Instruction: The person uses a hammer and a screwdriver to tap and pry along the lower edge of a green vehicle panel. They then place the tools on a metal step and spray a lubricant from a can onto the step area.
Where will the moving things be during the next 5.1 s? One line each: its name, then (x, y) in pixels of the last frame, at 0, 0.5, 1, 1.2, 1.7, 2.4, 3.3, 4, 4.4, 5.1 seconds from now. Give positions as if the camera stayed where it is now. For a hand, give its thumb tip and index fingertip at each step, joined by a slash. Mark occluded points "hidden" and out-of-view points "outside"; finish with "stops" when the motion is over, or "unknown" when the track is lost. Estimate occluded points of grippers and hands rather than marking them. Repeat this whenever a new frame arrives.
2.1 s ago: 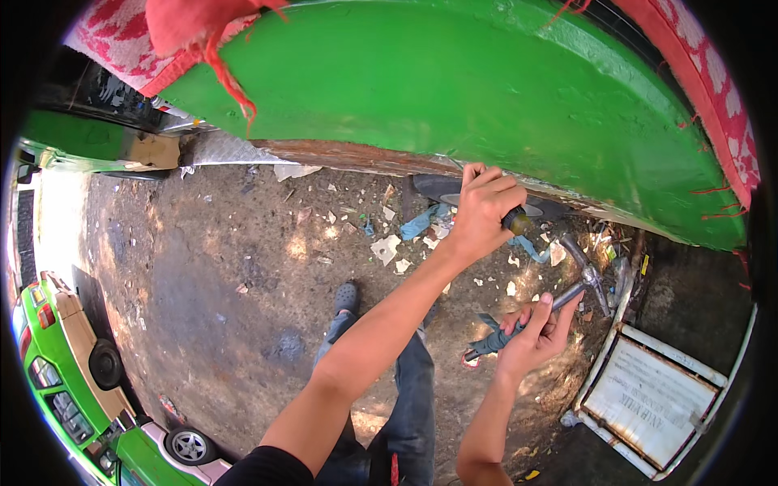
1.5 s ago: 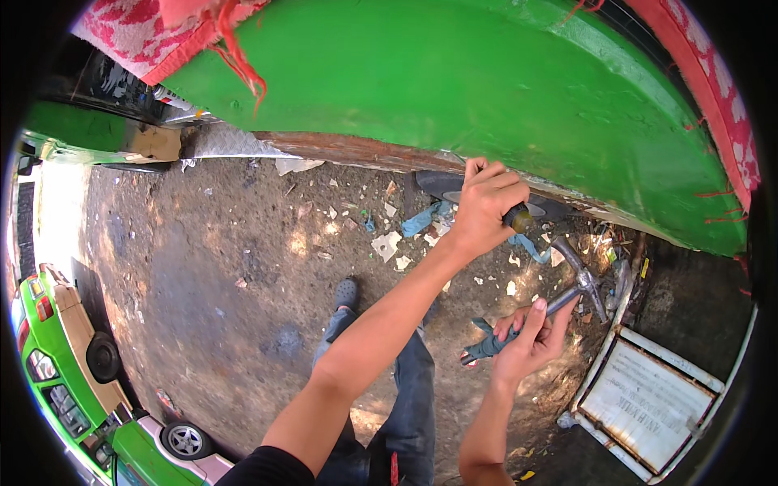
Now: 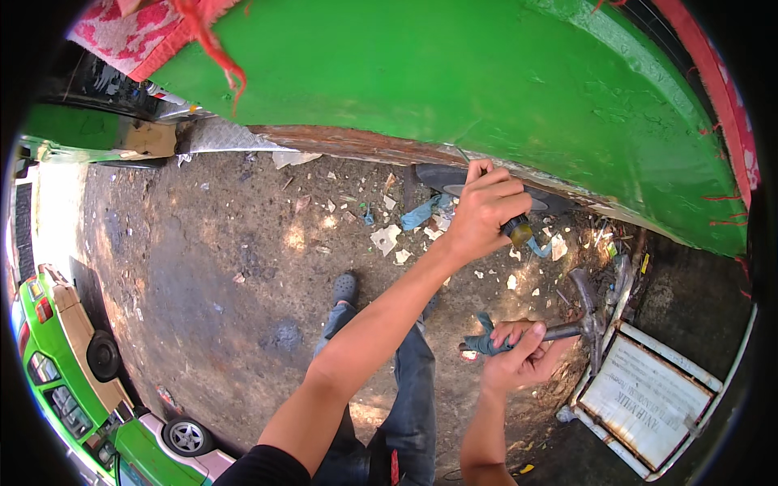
metal hammer with cloth-wrapped handle: (551, 333) (539, 303) (533, 314) (543, 307) (569, 233) (514, 182) (545, 253) (528, 298) (531, 300) (555, 303)
screwdriver with black and yellow handle: (511, 222) (485, 227) (511, 232) (515, 226) (478, 163) hidden (472, 219) (520, 229) (518, 232) (533, 215)
left hand: (514, 216)/(513, 212) (493, 226)/(494, 219) (518, 231)/(519, 223) (522, 220)/(522, 215) (496, 166)/(497, 163) (499, 155)/(491, 160) (481, 213)/(486, 211) (515, 233)/(529, 222) (511, 236)/(529, 224) (529, 217)/(538, 208)
right hand: (534, 318)/(568, 297) (528, 296)/(562, 281) (521, 313)/(547, 298) (532, 305)/(556, 289) (554, 247)/(579, 202) (529, 219)/(524, 177) (537, 256)/(530, 243) (536, 295)/(522, 291) (537, 297)/(524, 292) (562, 303)/(547, 298)

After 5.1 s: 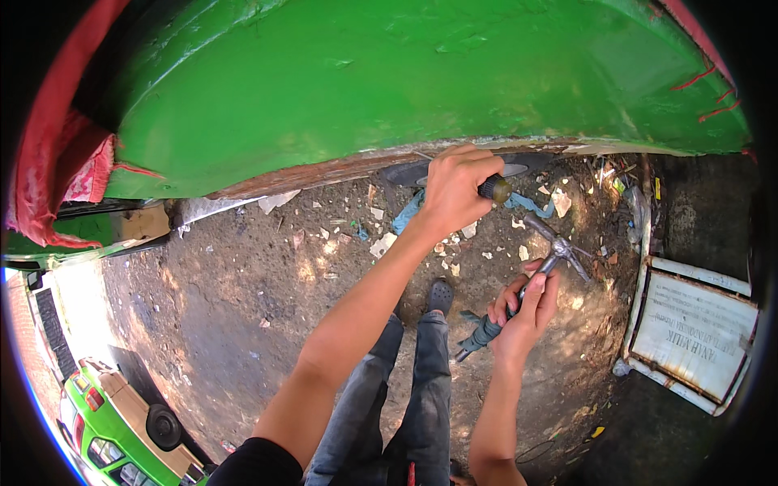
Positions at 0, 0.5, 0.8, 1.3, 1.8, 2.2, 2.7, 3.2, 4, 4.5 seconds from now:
metal hammer with cloth-wrapped handle: (537, 275) (554, 272) (551, 267) (558, 266) (544, 248) (539, 258) (538, 268) (537, 269) (523, 267) (518, 268)
screwdriver with black and yellow handle: (489, 186) (490, 177) (493, 173) (497, 176) (492, 175) (461, 167) (490, 199) (494, 200) (492, 195) (454, 176)
left hand: (486, 189)/(490, 176) (483, 182)/(490, 168) (483, 179)/(491, 167) (486, 180)/(495, 167) (484, 178)/(491, 166) (458, 174)/(461, 161) (485, 200)/(490, 189) (486, 206)/(495, 190) (486, 194)/(491, 184) (455, 183)/(458, 173)
right hand: (545, 274)/(528, 271) (568, 257)/(547, 256) (571, 254)/(547, 251) (575, 250)/(545, 255) (554, 233)/(532, 245) (553, 243)/(525, 255) (559, 250)/(534, 259) (557, 256)/(531, 264) (548, 252)/(522, 259) (535, 252)/(511, 260)

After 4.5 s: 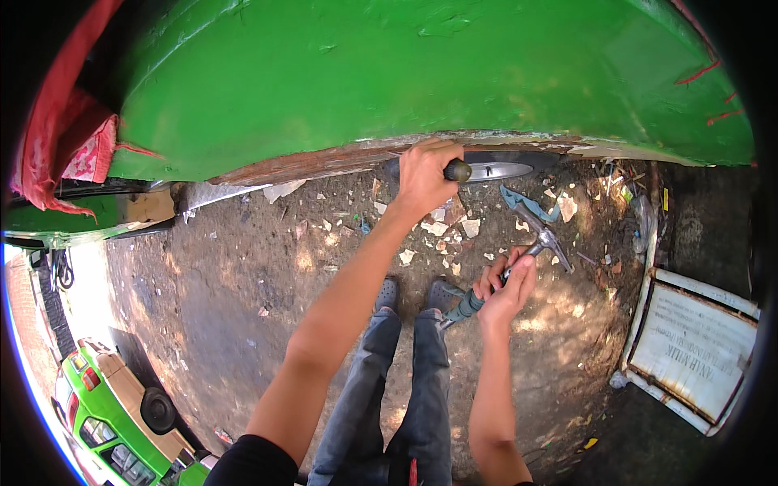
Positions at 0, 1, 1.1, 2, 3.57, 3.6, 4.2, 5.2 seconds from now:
screwdriver with black and yellow handle: (455, 170) (480, 204) (481, 205) (485, 204) (491, 199) stops
left hand: (455, 178)/(459, 168) (472, 213)/(483, 197) (472, 212)/(482, 196) (477, 212)/(486, 195) (477, 203)/(489, 188) stops
right hand: (533, 252)/(508, 259) (544, 264)/(515, 267) (544, 264)/(515, 267) (536, 265)/(508, 270) (547, 256)/(522, 263) stops

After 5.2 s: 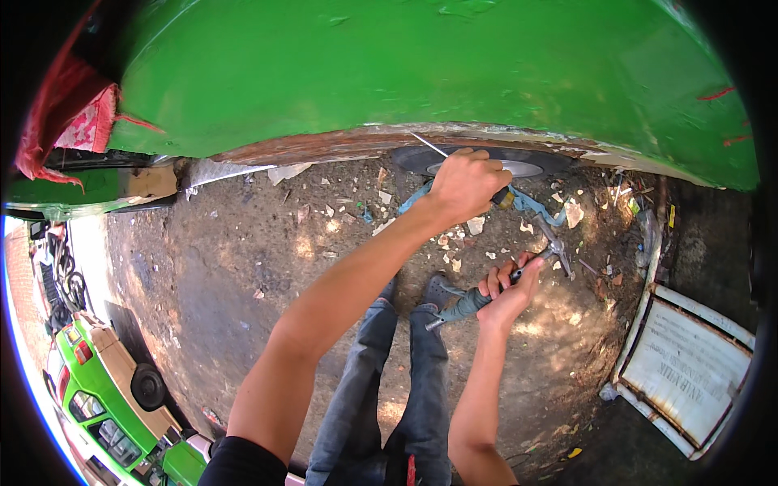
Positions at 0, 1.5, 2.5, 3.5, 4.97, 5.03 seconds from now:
metal hammer with cloth-wrapped handle: (520, 272) (527, 269) (523, 278) (530, 290) (502, 291) (505, 296)
screwdriver with black and yellow handle: (497, 193) (488, 188) (505, 193) (502, 195) (477, 203) (477, 207)
left hand: (481, 195)/(492, 184) (481, 191)/(490, 176) (505, 194)/(506, 182) (500, 195)/(500, 185) (481, 213)/(491, 196) (476, 212)/(486, 197)
right hand: (547, 259)/(520, 263) (555, 256)/(525, 259) (550, 265)/(519, 268) (556, 281)/(526, 281) (524, 282)/(501, 285) (526, 288)/(501, 289)

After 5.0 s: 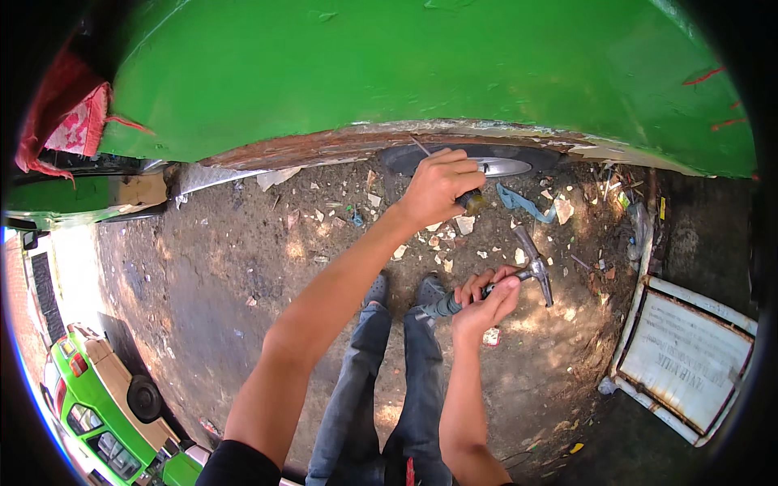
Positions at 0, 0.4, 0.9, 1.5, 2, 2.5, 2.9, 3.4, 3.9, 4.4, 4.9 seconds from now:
metal hammer with cloth-wrapped handle: (498, 284) (496, 286) (493, 292) (481, 288) (488, 303) (475, 275) (478, 269) (487, 287) (478, 286) (493, 301) (481, 285)
screwdriver with black and yellow handle: (467, 197) (465, 205) (466, 206) (465, 207) (469, 201) (470, 198) (474, 188) (468, 195) (464, 208) (471, 194) (451, 209)
left hand: (466, 203)/(476, 186) (465, 206)/(477, 194) (461, 205)/(474, 194) (462, 204)/(474, 196) (467, 198)/(477, 190) (469, 196)/(479, 187) (469, 188)/(480, 177) (466, 197)/(477, 185) (461, 205)/(475, 195) (469, 193)/(474, 184) (454, 205)/(459, 197)
right hand: (519, 276)/(494, 278) (519, 279)/(493, 282) (515, 285)/(489, 285) (500, 279)/(479, 279) (507, 296)/(482, 289) (498, 278)/(476, 277) (501, 275)/(478, 275) (511, 276)/(485, 279) (498, 281)/(475, 281) (509, 292)/(486, 288) (503, 274)/(477, 278)

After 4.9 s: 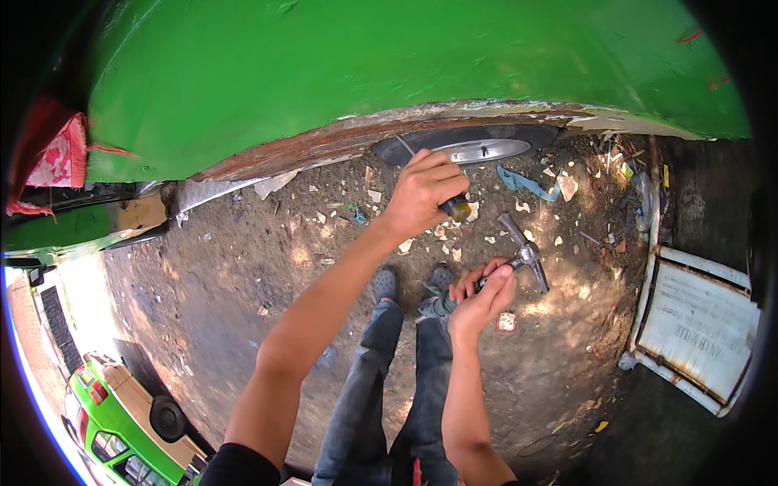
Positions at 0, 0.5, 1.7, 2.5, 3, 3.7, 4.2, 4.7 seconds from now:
metal hammer with cloth-wrapped handle: (491, 278) (496, 280) (497, 283) (496, 285) (508, 298) (502, 283) (503, 284) (507, 275)
screwdriver with black and yellow handle: (451, 203) (460, 199) (468, 197) (472, 185) (474, 184) (475, 188) (477, 186) (445, 183)
left hand: (454, 198)/(458, 189) (463, 194)/(468, 186) (464, 197)/(475, 185) (467, 187)/(476, 177) (468, 183)/(476, 173) (468, 192)/(483, 177) (479, 188)/(481, 175) (449, 187)/(452, 172)
right hand: (512, 265)/(486, 272) (519, 273)/(490, 277) (519, 276)/(492, 276) (518, 277)/(490, 278) (529, 287)/(499, 285) (529, 271)/(499, 277) (529, 275)/(501, 280) (530, 260)/(503, 265)

